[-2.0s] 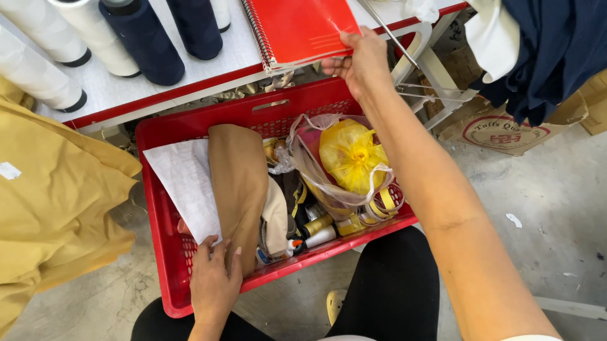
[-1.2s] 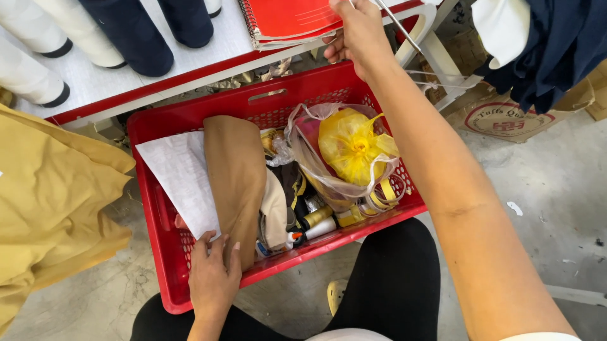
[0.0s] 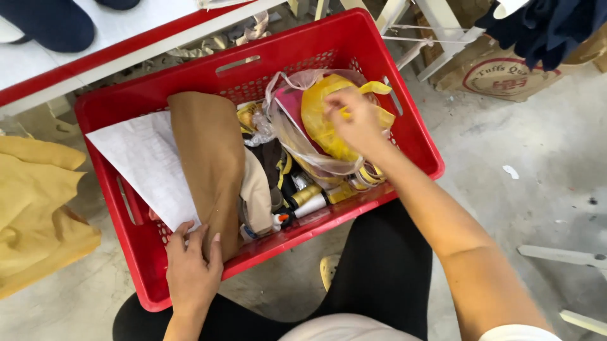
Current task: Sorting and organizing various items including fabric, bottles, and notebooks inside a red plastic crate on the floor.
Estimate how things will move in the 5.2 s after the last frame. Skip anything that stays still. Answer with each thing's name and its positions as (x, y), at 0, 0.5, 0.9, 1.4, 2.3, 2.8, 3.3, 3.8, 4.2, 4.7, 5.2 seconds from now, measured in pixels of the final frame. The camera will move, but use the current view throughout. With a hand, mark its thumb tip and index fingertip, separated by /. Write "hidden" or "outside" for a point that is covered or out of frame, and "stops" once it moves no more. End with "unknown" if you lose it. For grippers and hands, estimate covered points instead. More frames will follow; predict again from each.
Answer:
yellow plastic bag: (334, 116) (337, 112) (343, 109) (268, 177) (294, 207) (301, 201) stops
translucent plastic bag: (308, 137) (313, 133) (307, 119) (330, 107) (330, 107) (320, 112) (307, 106) (312, 101) (315, 105) (315, 107) (319, 102)
pink notebook: (290, 106) (290, 106) (290, 106) (290, 106) (320, 122) (320, 123) (317, 110) (318, 103) (317, 105) (317, 110) (328, 97)
left hand: (217, 238)/(205, 224) (304, 137)/(297, 127) (281, 147)/(279, 122) (194, 109)/(201, 97) (318, 177)/(301, 178) (302, 172)/(291, 168) (312, 153)/(309, 150) (307, 154)/(306, 138) (296, 166)/(300, 170) (304, 151)/(306, 140) (311, 153)/(311, 143)
right hand: (327, 111)/(320, 105) (334, 132)/(346, 93) (357, 101)/(355, 85) (291, 178)/(302, 185) (305, 158)/(306, 135) (303, 151)/(303, 128) (329, 128)/(330, 125) (327, 129)/(327, 125) (321, 142)/(319, 133) (318, 151)/(312, 126) (328, 136)/(326, 128)

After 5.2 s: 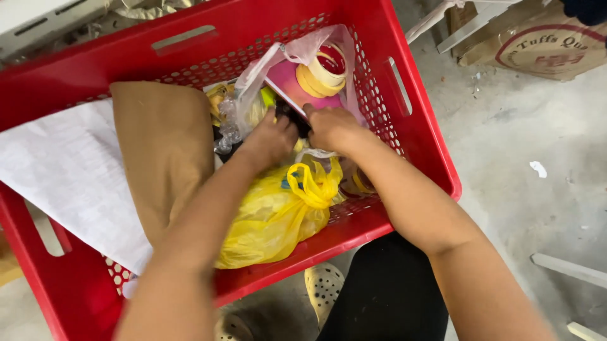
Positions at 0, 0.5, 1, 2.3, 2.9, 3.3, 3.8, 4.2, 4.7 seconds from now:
yellow plastic bag: (275, 218) (275, 218) (275, 218) (279, 202) (200, 147) (205, 131) (203, 138) (204, 134) (192, 134)
translucent plastic bag: (299, 90) (294, 98) (300, 94) (307, 109) (312, 115) (318, 105) (299, 112) (303, 130) (299, 120)
pink notebook: (303, 90) (294, 106) (303, 115) stops
stack of masking tape rolls: (322, 71) (253, 98) (253, 98) (253, 98) (253, 98) (253, 98) (253, 98) (253, 98) (285, 84)
left hand: (292, 151)/(292, 138) (276, 157)/(272, 154) (250, 67)/(246, 61) (284, 220)/(273, 164) (137, 185)/(131, 145) (241, 166)/(238, 147) (268, 154)/(271, 146) (264, 187)/(262, 181) (255, 182)/(257, 175)
right hand: (309, 138)/(308, 125) (319, 138)/(329, 134) (345, 104)/(351, 104) (287, 189)/(289, 181) (333, 196)/(328, 196) (324, 143)/(326, 156) (302, 198)/(291, 194) (297, 135)/(280, 125) (318, 104)/(316, 105)

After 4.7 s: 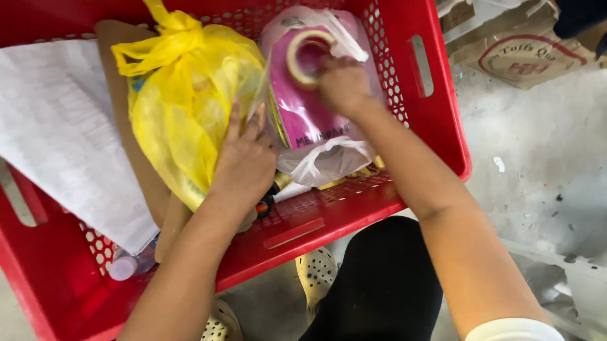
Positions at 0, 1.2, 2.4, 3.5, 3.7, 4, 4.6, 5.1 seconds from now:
yellow plastic bag: (194, 104) (223, 112) (290, 125) (304, 88) (309, 97) (330, 96) (351, 123) (347, 125)
translucent plastic bag: (321, 99) (330, 102) (389, 237) (351, 139) (358, 151) stops
stack of masking tape rolls: (311, 59) (337, 52) hidden hidden hidden hidden hidden hidden
left hand: (273, 162)/(271, 154) (274, 173)/(277, 169) (267, 194)/(286, 174) (291, 170)/(280, 113) (300, 159)/(292, 115) (338, 88)/(358, 55) (381, 99)/(386, 70) (383, 63)/(405, 42)
right hand: (331, 87)/(327, 88) (346, 95)/(345, 74) (343, 219)/(377, 74) (342, 79)/(331, 49) (354, 106)/(331, 67) (365, 80)/(367, 67) (445, 74)/(440, 46) (378, 83)/(402, 48)

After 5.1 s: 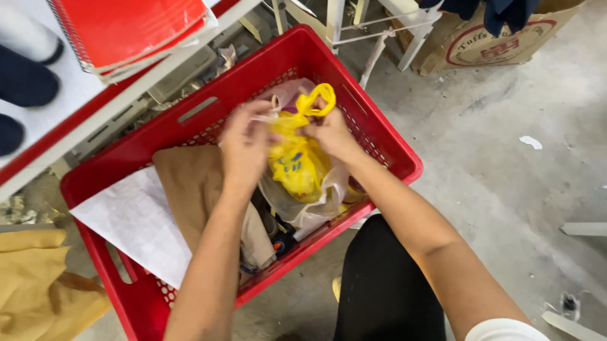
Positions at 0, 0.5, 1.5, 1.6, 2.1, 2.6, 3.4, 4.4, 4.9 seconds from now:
yellow plastic bag: (299, 161) (299, 164) (293, 172) (291, 169) (287, 157) (297, 172) (301, 211) (267, 220) (228, 199)
left hand: (264, 123)/(270, 108) (286, 132)/(282, 105) (298, 139)/(290, 123) (292, 127)/(286, 113) (252, 113)/(246, 115) (290, 161)/(289, 136) (258, 264)/(258, 231) (271, 258)/(279, 221) (306, 213)/(235, 141)
right hand: (292, 129)/(298, 103) (306, 137)/(293, 117) (310, 123)/(298, 120) (302, 120)/(291, 113) (317, 109)/(313, 105) (301, 143)/(288, 128) (393, 314)/(394, 317) (343, 247)/(338, 244) (156, 121)/(133, 105)

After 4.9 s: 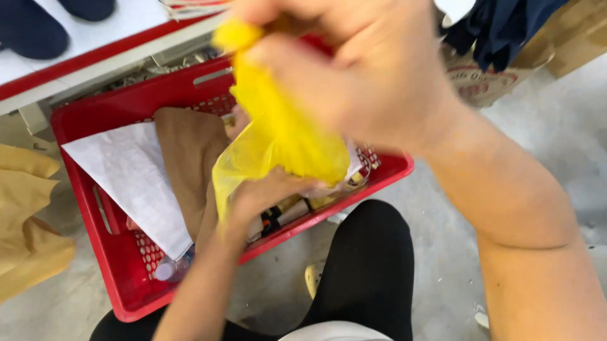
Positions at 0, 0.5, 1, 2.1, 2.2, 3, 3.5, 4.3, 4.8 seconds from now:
yellow plastic bag: (280, 142) (234, 156) (276, 209) (316, 121) (319, 122) (326, 149) (332, 149) (323, 145) (328, 140)
translucent plastic bag: (349, 166) (349, 166) (349, 166) (349, 166) (349, 166) (349, 166) (349, 166) (312, 128) (316, 123)
left hand: (326, 178)/(275, 102) (258, 58)/(241, 66) (286, 96)/(277, 83) (296, 73)/(287, 64) (296, 78)/(286, 70) (297, 110)/(298, 117) (313, 138)/(316, 114) (261, 157)/(256, 133) (264, 139)/(270, 124)

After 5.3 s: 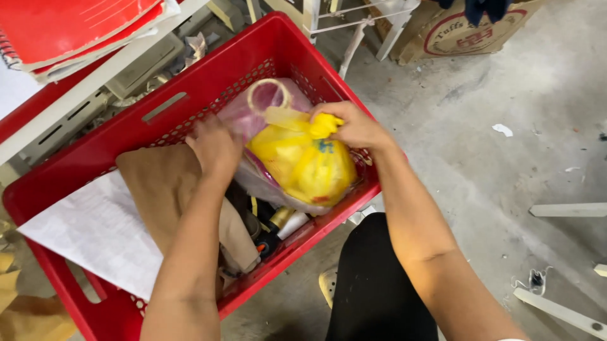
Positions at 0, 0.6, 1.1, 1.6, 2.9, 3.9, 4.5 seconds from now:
yellow plastic bag: (303, 161) (273, 157) (270, 149) (249, 156) stops
translucent plastic bag: (275, 142) (307, 147) (288, 155) (268, 169) (240, 142) stops
brown fabric piece: (163, 194) (163, 194) (163, 194) (163, 194) (191, 213) (178, 228) (178, 224)
left hand: (228, 133)/(230, 135) (257, 101)/(261, 91) (249, 111)/(246, 113) (232, 116)/(220, 119) (108, 287)/(132, 239) (99, 251)/(105, 238) (86, 299)/(92, 253)
right hand: (325, 141)/(308, 123) (258, 128)/(246, 104) (324, 120)/(319, 117) (319, 172)/(317, 177) (209, 220)/(164, 173) (146, 258)/(130, 195) (81, 264)/(56, 234)

